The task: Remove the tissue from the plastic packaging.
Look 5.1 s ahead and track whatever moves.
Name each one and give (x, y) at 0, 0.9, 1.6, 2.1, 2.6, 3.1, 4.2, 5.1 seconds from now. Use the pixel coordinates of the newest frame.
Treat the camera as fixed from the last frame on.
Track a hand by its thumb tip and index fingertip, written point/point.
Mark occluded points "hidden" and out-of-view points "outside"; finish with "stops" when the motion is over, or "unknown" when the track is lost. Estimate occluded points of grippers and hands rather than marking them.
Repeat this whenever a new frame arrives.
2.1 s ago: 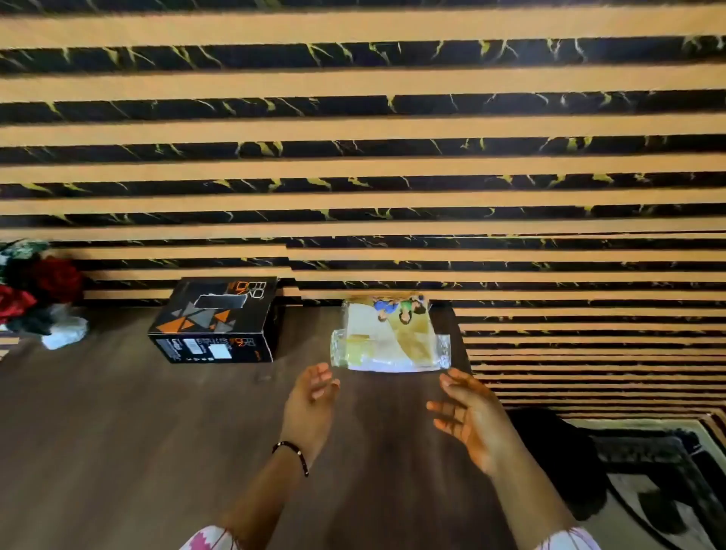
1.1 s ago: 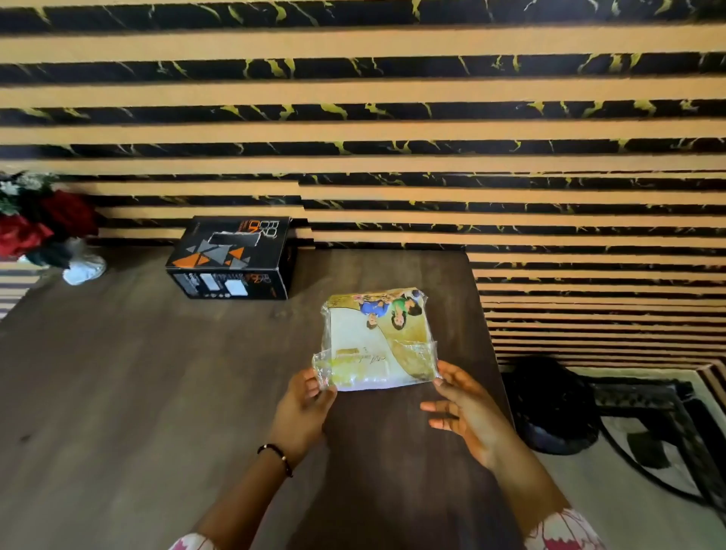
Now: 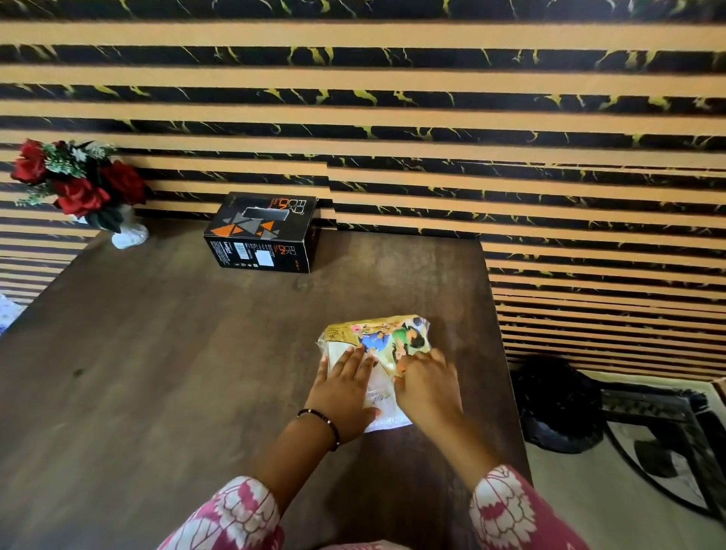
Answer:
clear and gold plastic tissue packaging: (377, 365) (376, 367) (377, 367) (373, 367) (361, 353) (373, 374) (371, 364) (369, 363)
stack of white tissues with orange border: (378, 376) (376, 378) (377, 378) (374, 377) (362, 358) stops
left hand: (378, 401)/(371, 346) (379, 403)/(370, 349) (379, 404)/(369, 350) (379, 404)/(369, 351) (369, 393)/(356, 330) (384, 444)/(385, 403) (382, 397)/(388, 394) (386, 400)/(393, 394)
right hand: (396, 370)/(400, 356) (391, 362)/(390, 357) (389, 360)/(387, 357) (386, 362)/(388, 353) (382, 397)/(375, 400) (416, 481)/(401, 485) (382, 418)/(379, 399) (400, 412)/(399, 388)

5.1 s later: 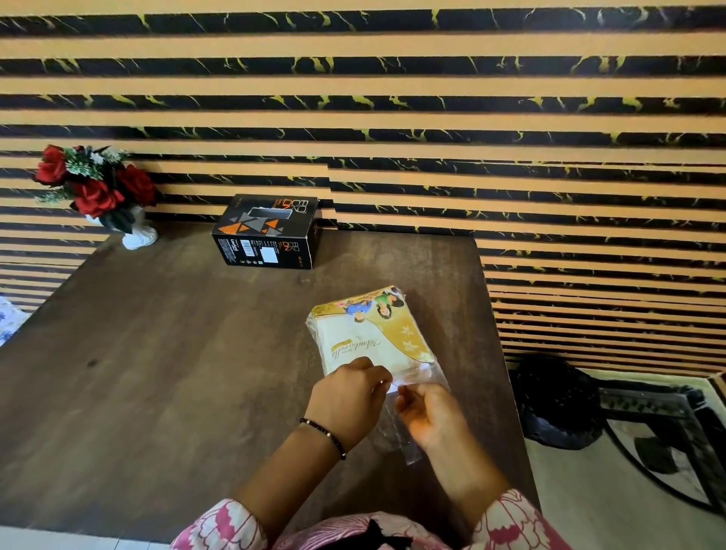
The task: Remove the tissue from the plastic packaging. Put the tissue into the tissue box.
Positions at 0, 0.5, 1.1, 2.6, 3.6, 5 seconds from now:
clear and gold plastic tissue packaging: (370, 342) (368, 340) (356, 350) (349, 415) (326, 380) (160, 357)
stack of white tissues with orange border: (368, 340) (364, 338) (350, 350) (331, 415) (448, 388) (454, 390)
left hand: (387, 374)/(394, 371) (390, 381)/(399, 374) (405, 390)/(420, 377) (270, 369)/(267, 376) (263, 418)/(282, 410) (150, 420)/(169, 391)
right hand: (400, 391)/(399, 371) (405, 377)/(407, 355) (408, 358)/(399, 349) (330, 391)/(367, 367) (436, 416)/(452, 410) (229, 441)/(242, 389)

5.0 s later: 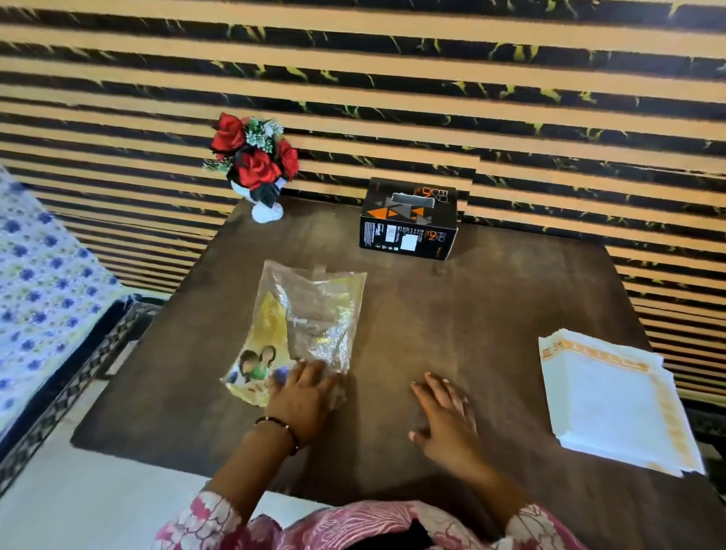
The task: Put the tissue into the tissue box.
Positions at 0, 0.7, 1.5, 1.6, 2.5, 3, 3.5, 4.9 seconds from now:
clear and gold plastic tissue packaging: (297, 332) (259, 324) stops
black tissue box with orange triangles: (408, 218) (408, 218) (410, 217) (412, 228) (424, 334) (424, 332) (403, 330) (403, 338)
left hand: (339, 396)/(340, 369) (362, 322)/(349, 296) (387, 236)/(377, 216) (387, 249)/(376, 225) (376, 374)/(362, 336) (462, 343)/(444, 288) (464, 337)/(444, 294) (466, 342)/(441, 300)
right hand: (408, 424)/(411, 374) (430, 366)/(438, 343) (445, 241)/(460, 229) (448, 253)/(464, 238) (468, 405)/(493, 365) (481, 400)/(492, 365) (485, 337)/(477, 315) (511, 384)/(503, 344)

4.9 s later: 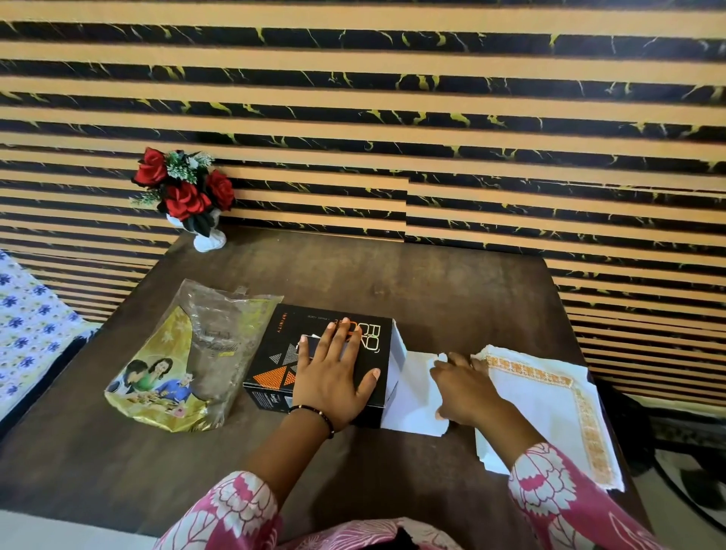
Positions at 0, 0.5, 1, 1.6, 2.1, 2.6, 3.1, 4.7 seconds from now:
left hand: (374, 364)/(358, 321) (375, 365)/(357, 322) (374, 365)/(357, 321) (392, 391)/(361, 322) (387, 418)/(365, 328) stops
right hand: (437, 405)/(432, 363) (449, 420)/(441, 355) (404, 404)/(402, 359) (403, 438)/(366, 423) (399, 359)/(399, 346) (383, 336)/(378, 321) (397, 352)/(402, 334) (480, 500)/(504, 426)

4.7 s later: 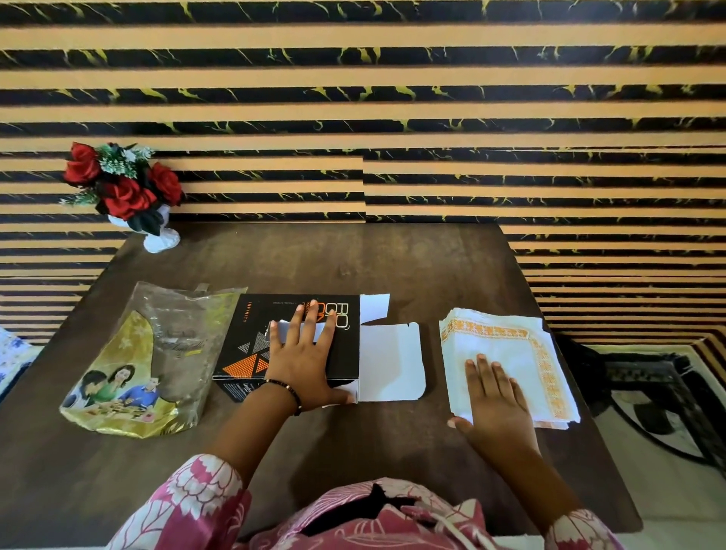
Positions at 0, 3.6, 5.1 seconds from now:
stack of white tissues with orange border: (505, 366) (405, 338) (428, 362)
left hand: (357, 390)/(333, 308) (321, 301)/(371, 309) (362, 360)/(340, 307)
right hand: (458, 453)/(474, 383) (493, 320)/(438, 312) (460, 350)/(450, 348)

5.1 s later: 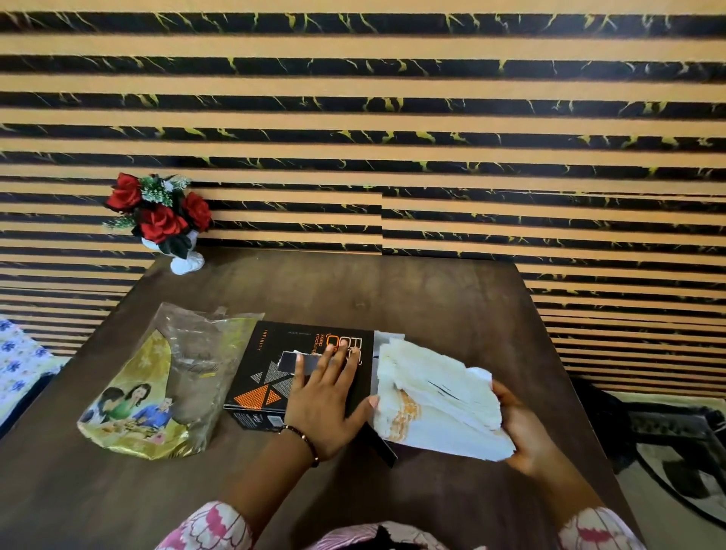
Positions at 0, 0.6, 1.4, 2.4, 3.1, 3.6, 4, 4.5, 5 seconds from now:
stack of white tissues with orange border: (440, 401) (428, 395) (423, 393) (428, 394) (421, 408) (413, 399) (404, 401) (394, 402) (383, 399)
left hand: (374, 396)/(354, 340) (374, 410)/(360, 351) (375, 424)/(360, 351) (382, 394)/(369, 398) (377, 406)/(358, 341) (379, 411)/(356, 343) (371, 411)/(357, 344) stops
right hand: (473, 392)/(464, 389) (457, 396)/(450, 379) (455, 393)/(445, 382) (451, 408)/(448, 387) (451, 404)/(445, 385) (425, 402)/(427, 384) (434, 398)/(429, 387) (417, 405)/(416, 386) (389, 416)/(394, 395)

